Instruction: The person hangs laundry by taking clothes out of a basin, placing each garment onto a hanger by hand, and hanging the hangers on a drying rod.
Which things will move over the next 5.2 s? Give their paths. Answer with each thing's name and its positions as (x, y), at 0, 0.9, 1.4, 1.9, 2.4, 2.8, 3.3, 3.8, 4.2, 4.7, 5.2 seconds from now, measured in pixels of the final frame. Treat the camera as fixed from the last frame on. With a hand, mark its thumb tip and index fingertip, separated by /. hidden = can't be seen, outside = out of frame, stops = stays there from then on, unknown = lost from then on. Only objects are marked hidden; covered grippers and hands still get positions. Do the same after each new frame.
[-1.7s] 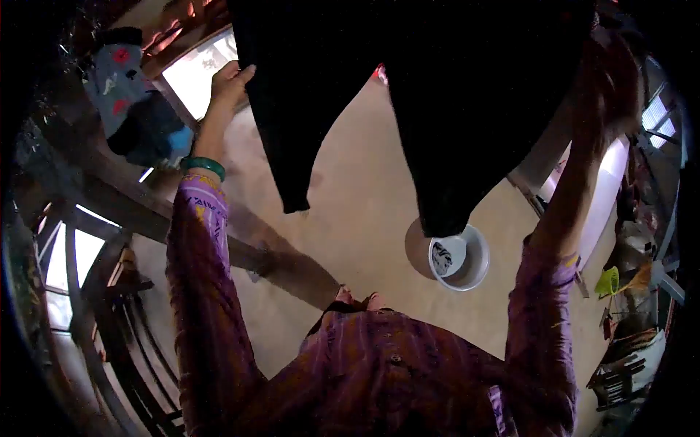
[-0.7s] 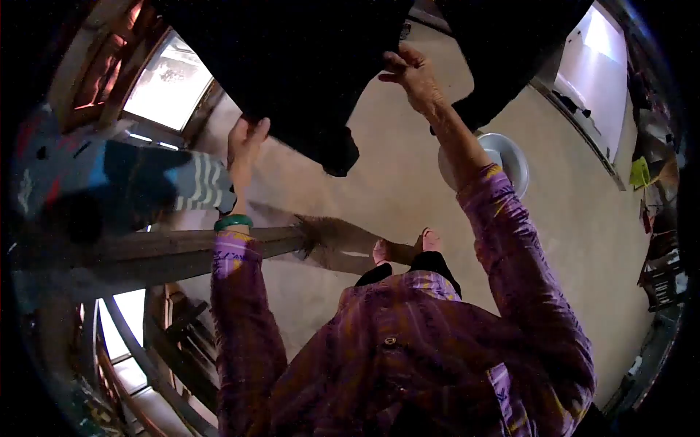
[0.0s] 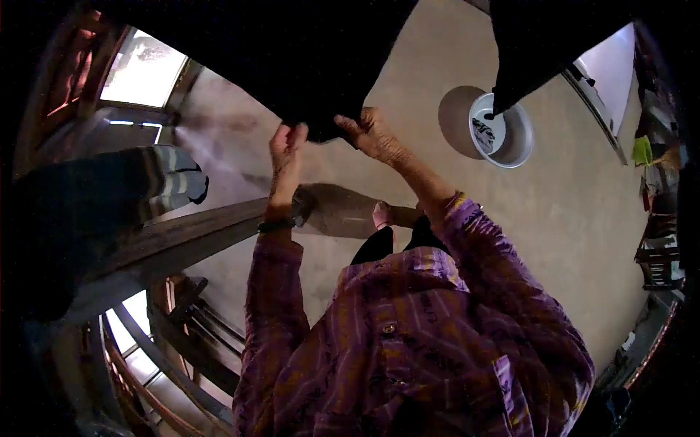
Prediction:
black trousers: (306, 38) (272, 64) (278, 73) (254, 79) (255, 41) outside outside outside outside outside (259, 31)
left hand: (291, 128)/(288, 124) (330, 152)/(324, 150) (312, 162)/(314, 165) (321, 165)/(321, 166) (312, 153)/(314, 162) (307, 163)/(309, 158) (427, 43)/(428, 46) (388, 72)/(385, 69) (441, 140)/(433, 140) (421, 141)/(412, 150) (417, 170)/(413, 164)
right hand: (345, 118)/(347, 110) (369, 134)/(365, 128) (404, 128)/(402, 125) (370, 141)/(376, 126) (375, 132)/(375, 128) (507, 114)/(501, 109) (525, 73)/(512, 58) (510, 107)/(505, 99) (490, 143)/(487, 135) (491, 145)/(490, 140) (448, 163)/(452, 155)

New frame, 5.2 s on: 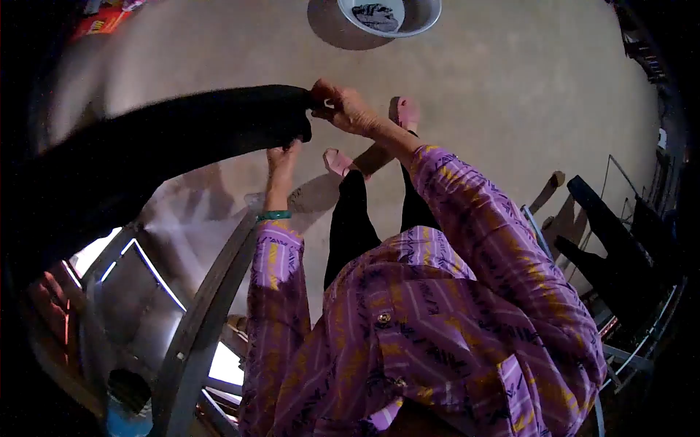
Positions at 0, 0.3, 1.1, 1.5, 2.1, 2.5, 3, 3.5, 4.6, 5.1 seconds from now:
black trousers: (93, 180) (95, 252) (127, 386) stops
grey underwear: (375, 19) (375, 19) (375, 19) (375, 19) (375, 19) (367, 17) outside outside outside outside
left hand: (299, 140)/(295, 133) (271, 154)/(271, 159) (313, 164)/(312, 168) (358, 38)/(356, 45) (369, 17)/(368, 7) (364, 22)/(364, 19) outside outside outside outside
right hand: (318, 111)/(315, 101) (330, 102)/(320, 96) (409, 75)/(406, 71) (421, 30)/(419, 31) (420, 17)/(418, 21) (419, 3)/(415, 9) outside outside outside outside

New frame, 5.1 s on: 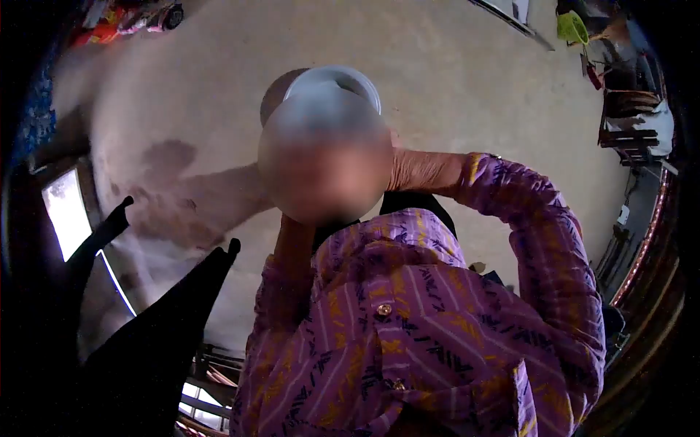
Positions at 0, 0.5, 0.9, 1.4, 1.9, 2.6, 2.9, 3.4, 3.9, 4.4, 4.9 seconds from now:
grey underwear: (316, 133) (289, 128) (330, 141) (377, 157) (360, 80) outside outside hidden hidden hidden hidden
left hand: (312, 139)/(326, 127) (312, 116)/(309, 119) (457, 170)/(448, 168) (453, 191)/(448, 190) (348, 86)/(330, 69) (282, 70)/(192, 69) (357, 32)/outside unknown
right hand: (313, 194)/(297, 186) (324, 89)/(326, 89) (348, 121)/(338, 129) (346, 142)/(371, 158) (373, 29)/(355, 44) outside outside unknown

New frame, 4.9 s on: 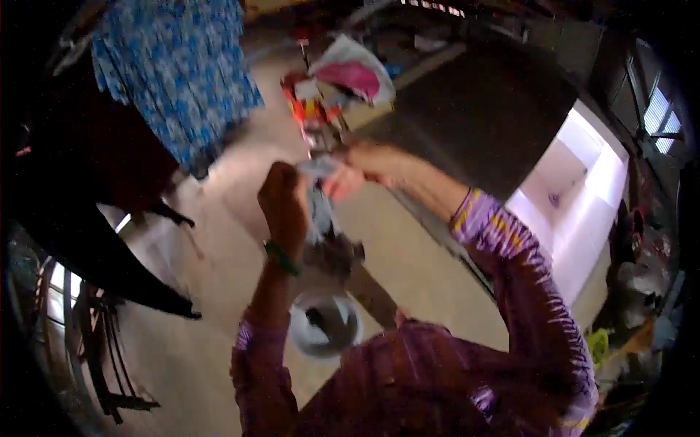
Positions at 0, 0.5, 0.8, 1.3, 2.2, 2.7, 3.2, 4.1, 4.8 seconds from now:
grey underwear: (323, 213) (346, 158) (340, 152) (304, 157) (337, 90) (315, 102) (296, 131) (293, 150) (328, 128)
left hand: (301, 170)/(298, 173) (308, 126)/(311, 127) (306, 129)/(301, 129) (282, 132)/(280, 132) (302, 74)/(297, 67) (272, 49)/(271, 48) (252, 70)/(248, 69) (235, 112)/(226, 109) (307, 114)/(305, 114)
right hand: (326, 154)/(321, 165) outside outside outside outside (347, 108)/(340, 103) (318, 141)/(316, 144) (324, 124)/(315, 120) (315, 100)/(307, 107)

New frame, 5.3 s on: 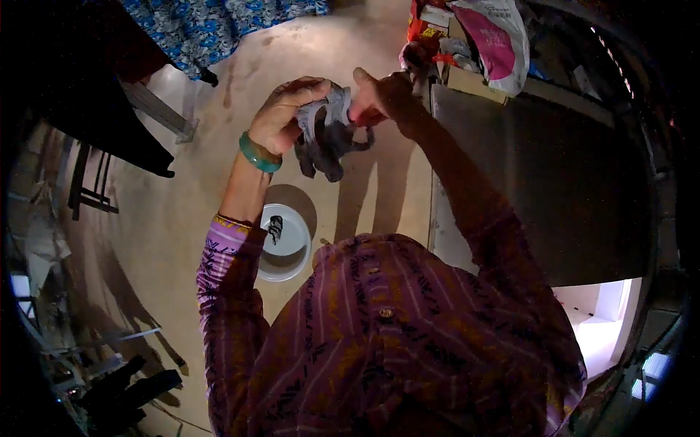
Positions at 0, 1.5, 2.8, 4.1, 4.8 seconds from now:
grey underwear: (328, 131) (298, 137) (260, 166) (222, 166) (241, 155)
left hand: (326, 85)/(330, 87) (222, 110)/(225, 97) (205, 140)/(211, 124) (210, 137)/(204, 127) (226, 108)/(222, 98)
right hand: (354, 83)/(354, 96) (301, 67)/(295, 67) unknown

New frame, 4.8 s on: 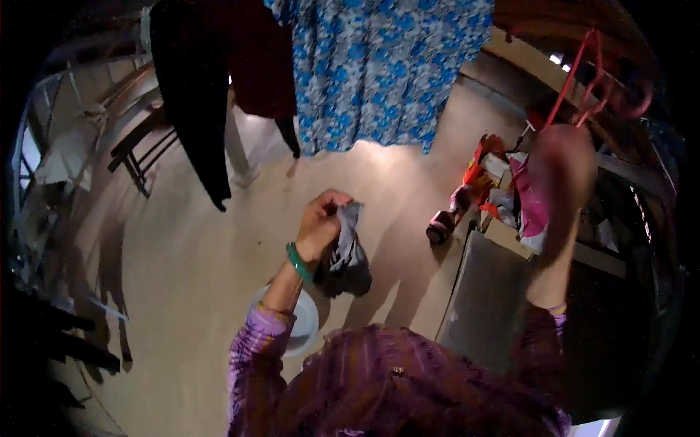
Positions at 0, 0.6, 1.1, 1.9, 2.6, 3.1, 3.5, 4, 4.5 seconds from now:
grey underwear: (346, 257) (372, 251) (363, 249) (364, 270) (363, 275) (378, 265) (380, 262) (378, 241) (383, 241)
red plastic hanger: (580, 98) (438, 195) (369, 195) (391, 238) (393, 235) (400, 233) (391, 221) (389, 197) (382, 168)
left hand: (351, 213)/(350, 203) (373, 209)/(369, 203) (356, 224)/(358, 210) (292, 201)/(285, 177) (317, 222)/(322, 212) (318, 206)/(321, 208) (308, 198)/(310, 200) (308, 189)/(312, 192) (299, 180)/(305, 185)
right hand: (569, 132)/(563, 123) (433, 217)/(419, 222) (371, 213)/(367, 221) (415, 256)/(409, 257) (415, 244)/(414, 238) (441, 222)/(436, 241) (434, 246)/(437, 236) (439, 206)/(441, 193) (452, 201)/(449, 194)

